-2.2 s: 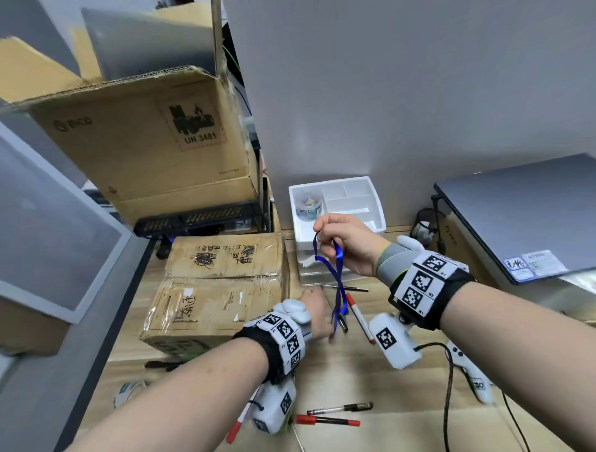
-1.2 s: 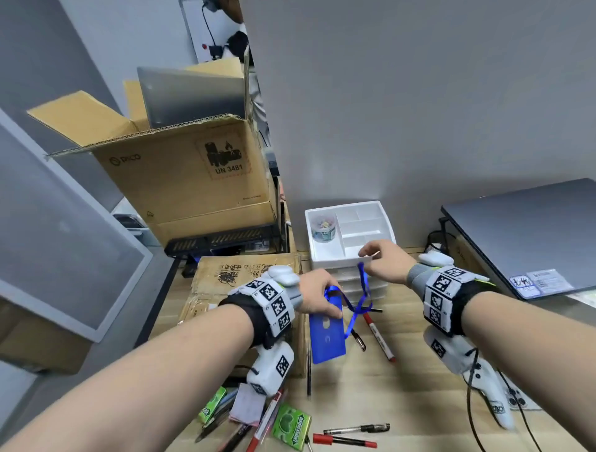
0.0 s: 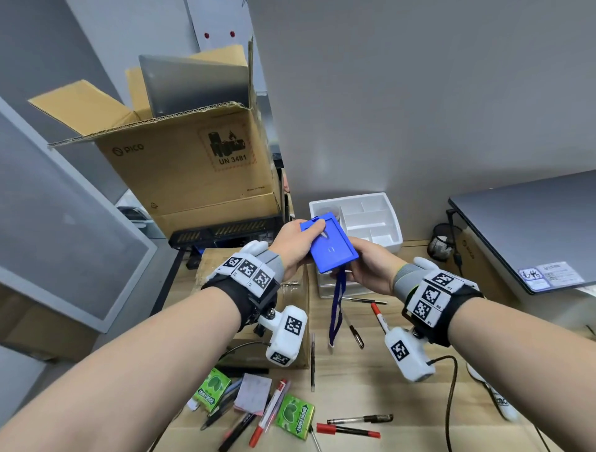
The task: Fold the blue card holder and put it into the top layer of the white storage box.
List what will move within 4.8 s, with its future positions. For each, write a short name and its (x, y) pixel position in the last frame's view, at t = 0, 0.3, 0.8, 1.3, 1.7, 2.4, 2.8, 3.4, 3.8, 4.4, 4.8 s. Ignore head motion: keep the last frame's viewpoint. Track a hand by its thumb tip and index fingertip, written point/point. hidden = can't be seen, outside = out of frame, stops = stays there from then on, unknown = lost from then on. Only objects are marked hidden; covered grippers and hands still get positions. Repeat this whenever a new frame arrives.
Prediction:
blue card holder with lanyard: (329, 243) (327, 236) (335, 243) (337, 227) (315, 217) (320, 245) (327, 274) (349, 263) (336, 226) (295, 243) (308, 262)
left hand: (323, 222)/(321, 233) (329, 216)/(332, 230) (329, 216)/(335, 229) (330, 217)/(335, 224) (305, 203)/(307, 215) (321, 234)/(318, 234) (329, 257)/(320, 266) (350, 250)/(353, 261) (330, 212)/(331, 223) (292, 232)/(290, 242) (317, 249)/(304, 261)
right hand: (334, 240)/(319, 247) (327, 241)/(316, 247) (335, 245)/(329, 243) (332, 244)/(324, 258) (321, 249)/(320, 265) (337, 226)/(344, 227) (352, 221)/(359, 217) (350, 250)/(350, 257) (338, 247)/(332, 268) (314, 261)/(320, 272) (308, 260)/(312, 260)

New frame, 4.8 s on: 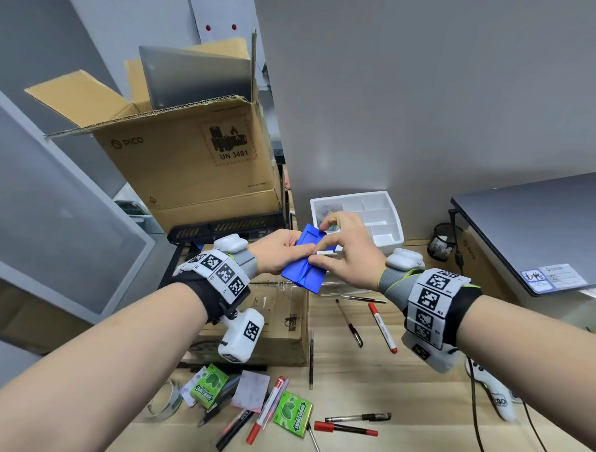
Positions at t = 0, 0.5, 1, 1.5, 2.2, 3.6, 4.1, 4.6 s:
blue card holder with lanyard: (308, 260) (311, 263) (321, 255) (325, 250) (329, 249) (340, 229) (363, 213) (359, 218)
left hand: (318, 247)/(305, 259) (320, 249)/(306, 242) (317, 249)/(317, 247) (314, 244)/(317, 258) (320, 242)/(322, 253) (336, 241)/(320, 246) (316, 234)/(312, 239) (329, 241)/(317, 234)
right hand: (309, 258)/(313, 258) (317, 261)/(325, 257) (321, 257)/(331, 250) (327, 246)/(331, 242) (331, 234)/(336, 222) (348, 237)/(343, 225) (380, 214)/(370, 214) (376, 216)/(368, 214)

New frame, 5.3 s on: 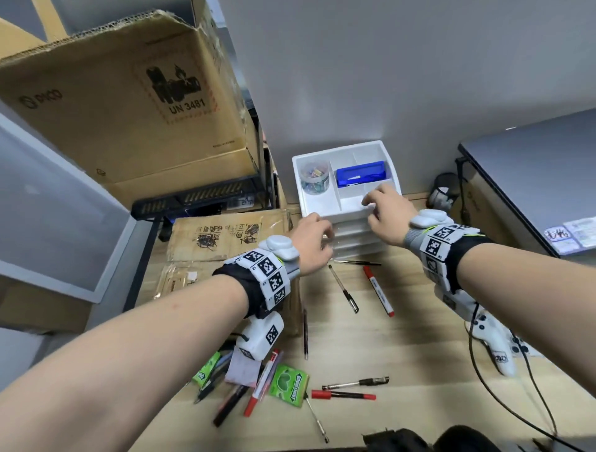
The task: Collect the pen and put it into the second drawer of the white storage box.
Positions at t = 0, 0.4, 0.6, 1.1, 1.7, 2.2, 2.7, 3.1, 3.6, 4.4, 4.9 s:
clear gel pen with black cap: (357, 383) (357, 383) (357, 383) (352, 367) (376, 326) (377, 297) (367, 281) (351, 274) (347, 272) (364, 280) (387, 299)
red and black pen: (344, 395) (344, 395) (344, 395) (348, 391) (367, 387) (365, 362) (333, 317) (328, 315) (340, 311) (351, 300) (360, 289)
thin clear pen: (317, 418) (317, 418) (317, 418) (317, 418) (345, 387) (367, 363) (332, 308) (332, 303) (332, 298) (346, 289) (361, 287)
white marker with red cap: (378, 291) (378, 291) (378, 291) (378, 291) (378, 291) (376, 284) (369, 277) (352, 271) (349, 269) (362, 275) (381, 291)
clear gel pen with black grip: (345, 290) (345, 290) (345, 290) (345, 290) (345, 290) (345, 290) (345, 290) (345, 290) (344, 273) (366, 288) (385, 303)
slim black pen: (358, 263) (358, 263) (358, 263) (358, 263) (358, 263) (358, 263) (358, 263) (358, 263) (358, 263) (370, 295) (388, 300)
slim grey pen: (305, 332) (305, 332) (305, 332) (305, 332) (305, 332) (305, 332) (305, 332) (308, 309) (330, 310) (346, 299) (356, 290)
left hand: (329, 244)/(331, 236) (334, 331)/(343, 320) (322, 375)/(329, 370) (310, 406)/(320, 400) (350, 381)/(352, 375) (352, 369)/(349, 363) (320, 335)/(317, 326) (310, 323)/(302, 315) (329, 322)/(324, 318) (345, 316)/(342, 313) (359, 298)/(348, 295)
right hand: (371, 214)/(365, 205) (376, 319)/(367, 316) (370, 361)/(361, 356) (373, 375)/(363, 364) (391, 345)/(387, 340) (384, 314)/(387, 308) (376, 294)/(379, 288) (359, 284)/(358, 280) (356, 283)/(358, 278) (358, 294)/(366, 296) (368, 290)/(371, 289)

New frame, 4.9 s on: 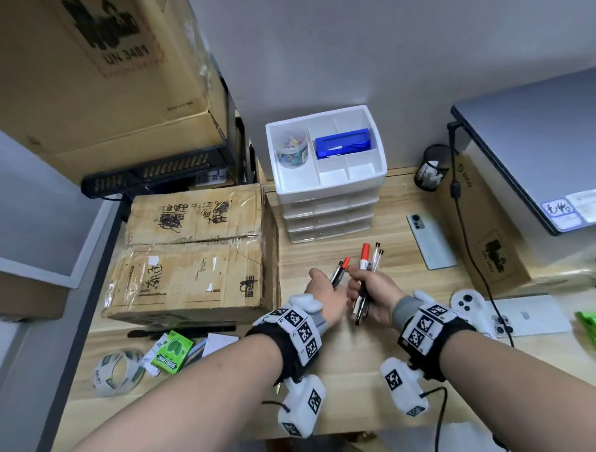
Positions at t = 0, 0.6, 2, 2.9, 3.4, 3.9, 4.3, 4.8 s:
clear gel pen with black cap: (369, 283) (365, 275) (352, 224) (359, 259) (382, 237) (321, 197) (319, 225) hidden
red and black pen: (340, 273) (346, 282) (350, 224) (356, 260) (381, 239) (320, 195) (317, 227) (318, 239)
thin clear pen: (336, 273) (342, 282) (348, 222) (351, 259) (376, 238) hidden hidden hidden
white marker with red cap: (362, 275) (370, 261) (359, 218) (366, 251) (391, 227) (318, 194) (316, 227) (324, 223)
clear gel pen with black grip: (367, 287) (363, 280) (354, 225) (359, 260) (383, 238) (322, 197) (319, 225) hidden
slim black pen: (371, 284) (367, 276) (353, 224) (360, 257) (382, 235) (323, 197) (320, 223) (318, 213)
slim grey pen: (336, 274) (342, 281) (348, 228) (352, 261) (379, 239) hidden hidden hidden
left hand: (339, 283)/(327, 280) (350, 293)/(334, 294) (299, 200)/(282, 176) (289, 228)/(279, 186) (292, 243)/(278, 200) (295, 242)/(282, 201) (299, 240)/(285, 200) (294, 235)/(281, 189)
right hand: (349, 274)/(352, 273) (347, 259)/(348, 265) (331, 209)/(341, 215) (336, 242)/(344, 241) (371, 220)/(377, 223) (309, 202)/(312, 200) (316, 228)/(318, 217) (330, 223)/(328, 216)

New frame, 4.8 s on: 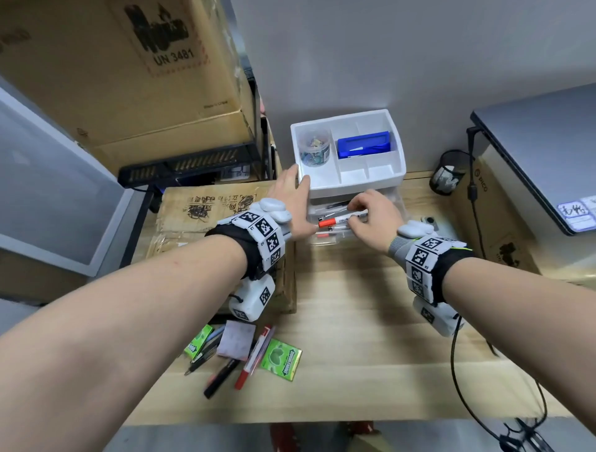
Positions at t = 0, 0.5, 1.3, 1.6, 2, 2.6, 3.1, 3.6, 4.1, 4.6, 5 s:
white marker with red cap: (252, 359) (252, 359) (253, 358) (258, 356) (262, 366) (250, 361) (251, 354) (269, 351) (272, 347) (262, 349) (223, 345)
thick black marker: (222, 377) (222, 377) (225, 368) (237, 359) (243, 360) (228, 371) (223, 363) (235, 345) (246, 350) (250, 362) (227, 382)
bunch of grey and blue pens: (205, 351) (205, 351) (205, 351) (205, 351) (205, 351) (205, 351) (217, 338) (228, 337) (236, 344) (243, 351) (221, 371)
pale pink notepad: (237, 340) (237, 340) (237, 340) (237, 340) (237, 340) (210, 345) (199, 354) (155, 376) stops
left hand: (315, 229)/(304, 185) (242, 230)/(234, 229) (221, 374)/(213, 362) (231, 370)/(225, 353) (231, 373)/(228, 362) (208, 378)/(208, 368) (201, 372)/(201, 350) (205, 358)/(210, 341) (223, 364)/(223, 352) (223, 365)/(226, 356) (201, 385)/(206, 368)
right hand: (350, 218)/(348, 212) (324, 326)/(325, 335) (258, 366)/(250, 364) (261, 363)/(256, 359) (264, 364)/(265, 364) (245, 364)/(245, 357) (252, 357)/(253, 348) (262, 356)/(271, 353) (268, 350)/(273, 347) (256, 353)/(262, 348) (228, 352)/(218, 339)

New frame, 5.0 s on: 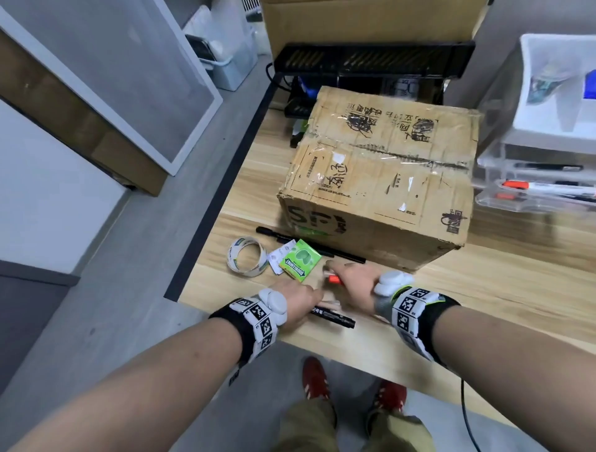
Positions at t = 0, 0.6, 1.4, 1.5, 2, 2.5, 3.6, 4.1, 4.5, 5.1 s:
white marker with red cap: (336, 280) (330, 274) (332, 272) (329, 270) (324, 269) (336, 274) (377, 291) (525, 310) outside (595, 157)
thick black marker: (332, 317) (320, 291) (322, 292) (321, 295) (284, 248) (294, 241) (321, 272) (461, 318) outside (562, 177)
long black pen: (277, 235) (287, 236) (288, 236) (288, 236) (290, 237) (319, 257) (352, 281) (509, 300) outside (591, 134)
green gum pack: (301, 260) (300, 266) (306, 266) (306, 267) (297, 281) stops
left hand: (304, 310)/(310, 295) (284, 290)/(302, 260) (287, 284)/(294, 281) (284, 282)/(291, 281) (246, 237)/(258, 238) (276, 235)/(274, 234) (301, 271)/(290, 263) (426, 327)/(410, 309) (572, 249)/(553, 237) (522, 175)/(523, 165)
right hand: (341, 289)/(330, 272) (330, 277)/(320, 261) (327, 274)/(331, 267) (321, 271)/(329, 268) (328, 272)/(334, 275) (335, 279)/(336, 276) (372, 294)/(377, 292) (550, 314)/(534, 324) outside (583, 143)/(574, 159)

